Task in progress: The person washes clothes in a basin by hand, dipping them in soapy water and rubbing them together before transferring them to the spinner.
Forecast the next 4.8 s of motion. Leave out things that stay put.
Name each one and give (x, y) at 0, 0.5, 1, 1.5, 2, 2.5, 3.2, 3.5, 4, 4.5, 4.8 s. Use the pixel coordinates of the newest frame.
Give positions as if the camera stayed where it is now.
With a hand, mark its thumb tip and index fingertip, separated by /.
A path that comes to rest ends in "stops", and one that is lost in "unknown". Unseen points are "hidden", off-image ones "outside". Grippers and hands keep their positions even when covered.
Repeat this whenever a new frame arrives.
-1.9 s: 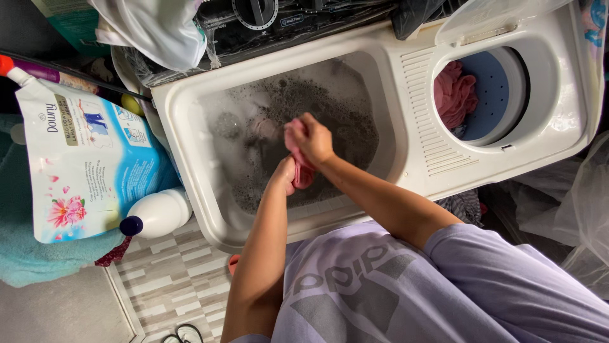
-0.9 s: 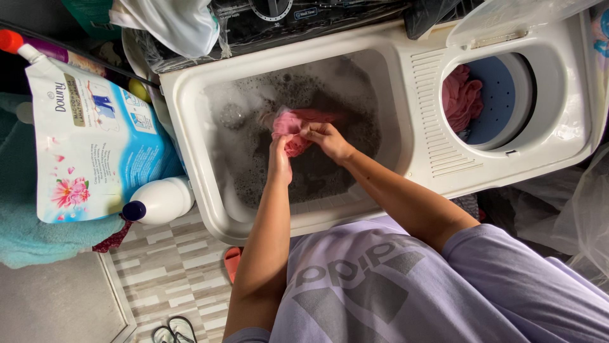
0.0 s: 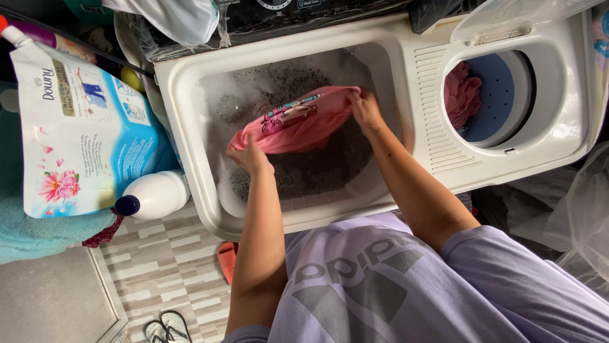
pink garment with cartoon print: (297, 122) (293, 144) (289, 140) (278, 142) (276, 136) (291, 130) (288, 142) (295, 137) (292, 132) (302, 121) (296, 133)
left hand: (252, 133)/(237, 137) (304, 141)/(296, 129) (264, 122)/(275, 121) (261, 116)/(271, 116) (265, 106)/(275, 106) (274, 120)/(281, 122) (270, 146)/(266, 150) (277, 134)/(270, 152) (283, 130)/(297, 130) (280, 121)/(294, 124) (278, 127)/(293, 124)
right hand: (353, 89)/(347, 96) (292, 176)/(290, 158) (298, 164)/(298, 166) (302, 162)/(294, 153) (305, 163)/(299, 157) (321, 102)/(317, 111) (306, 152)/(310, 132) (302, 124)/(293, 129) (288, 129)/(298, 136) (313, 93)/(305, 101) (293, 119)/(298, 129)

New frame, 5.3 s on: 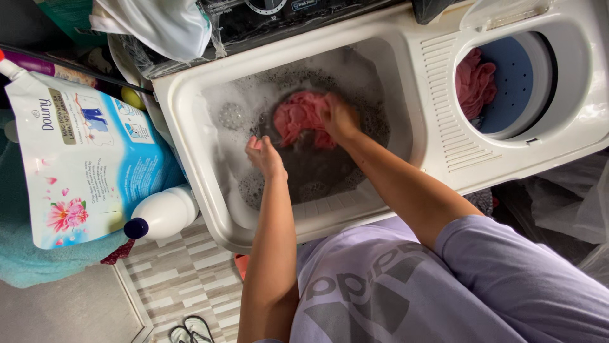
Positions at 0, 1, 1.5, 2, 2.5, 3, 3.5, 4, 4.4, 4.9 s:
pink garment with cartoon print: (303, 118) (317, 127) (302, 168) (302, 146) (291, 136) (306, 119) (304, 138) (313, 150) (284, 142) (286, 140)
left hand: (270, 135)/(266, 138) (292, 139)/(278, 137) (280, 128)/(298, 136) (281, 130)/(296, 127) (281, 133)/(293, 128) (279, 134)/(279, 134) (289, 137)/(298, 141) (296, 138)/(307, 131) (264, 130)/(279, 122) (264, 133)/(282, 132)
right hand: (325, 113)/(328, 106) (344, 121)/(343, 111) (284, 131)/(291, 139) (305, 120)/(294, 136) (289, 125)/(291, 131) (327, 108)/(335, 99) (310, 164)/(302, 156) (313, 121)/(307, 133) (271, 156)/(282, 130) (275, 138)/(280, 147)

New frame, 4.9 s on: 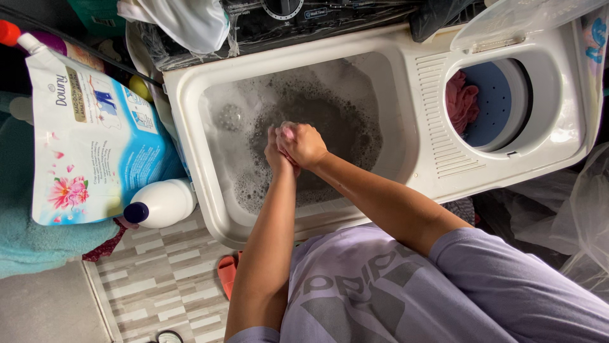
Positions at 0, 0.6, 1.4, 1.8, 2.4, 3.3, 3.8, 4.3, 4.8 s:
pink garment with cartoon print: (288, 138) (364, 137) (562, 120) (577, 156) (608, 97) (451, 102) stops
small white garment: hidden hidden hidden hidden hidden (289, 153) (322, 149) (291, 140) (266, 124)
left hand: (267, 130)/(284, 130) (335, 112)/(333, 113) (540, 128)/(541, 115) (599, 146)/(606, 124) outside (253, 138)/(255, 129) (257, 145)/(256, 135) (292, 160)/(287, 139) (238, 131)/(237, 127)
right hand: (280, 133)/(283, 143) (397, 149)/(407, 119) outside outside outside (321, 144)/(324, 128) (307, 175)/(307, 162) (299, 146)/(288, 136) (323, 93)/(324, 86)

